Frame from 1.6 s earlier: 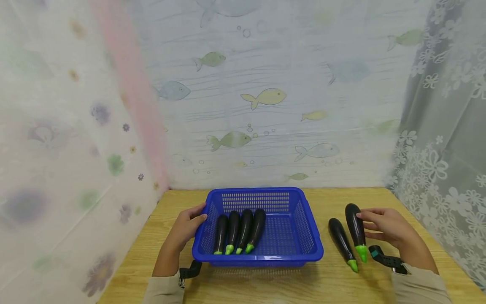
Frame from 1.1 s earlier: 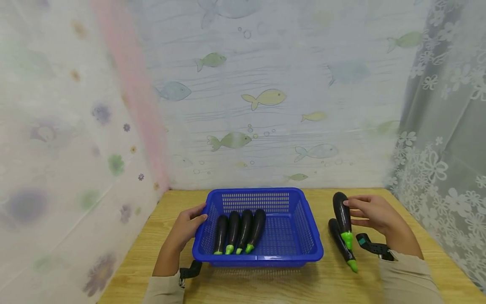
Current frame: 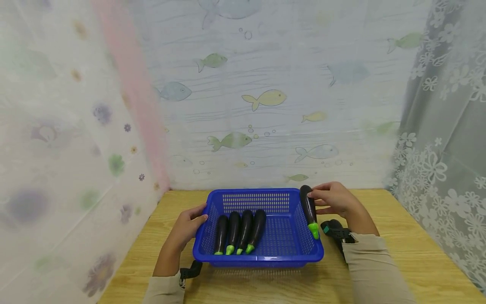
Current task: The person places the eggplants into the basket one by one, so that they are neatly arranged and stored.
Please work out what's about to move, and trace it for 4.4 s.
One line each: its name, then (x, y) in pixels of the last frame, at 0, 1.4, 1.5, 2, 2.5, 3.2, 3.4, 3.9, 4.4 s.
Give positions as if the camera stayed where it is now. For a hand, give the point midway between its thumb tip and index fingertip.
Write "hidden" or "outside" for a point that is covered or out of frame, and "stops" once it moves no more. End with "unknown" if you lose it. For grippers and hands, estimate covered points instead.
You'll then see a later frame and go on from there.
dark purple eggplant with green stem: (309, 210) (277, 216) (275, 216) (274, 224) (276, 227) (273, 230) stops
right hand: (307, 192) (275, 200) (273, 202) (271, 209) (274, 211) (273, 216) (273, 216) (273, 215) (273, 211)

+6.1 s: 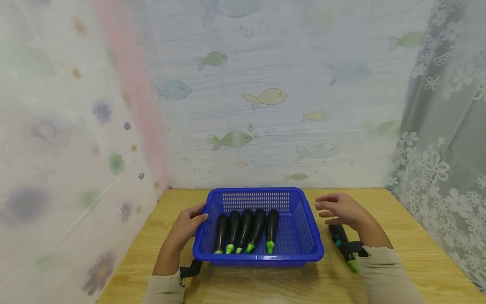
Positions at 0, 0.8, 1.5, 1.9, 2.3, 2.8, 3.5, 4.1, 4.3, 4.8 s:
dark purple eggplant with green stem: (341, 241) (341, 241) (341, 241) (341, 241) (339, 241) (338, 241) (338, 233) (330, 223) (325, 220) (308, 215)
right hand: (313, 202) (339, 210) (343, 222) (337, 223) (335, 224) (335, 223) (336, 215) (328, 203) (323, 200) (305, 195)

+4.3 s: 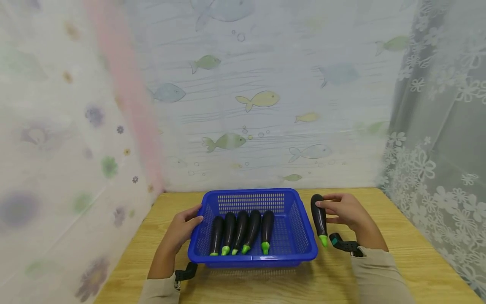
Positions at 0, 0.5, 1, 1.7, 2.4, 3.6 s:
dark purple eggplant with green stem: (319, 219) (303, 214) (289, 215) (277, 222) (276, 226) (276, 227)
right hand: (317, 200) (299, 196) (289, 197) (274, 205) (273, 209) (272, 202)

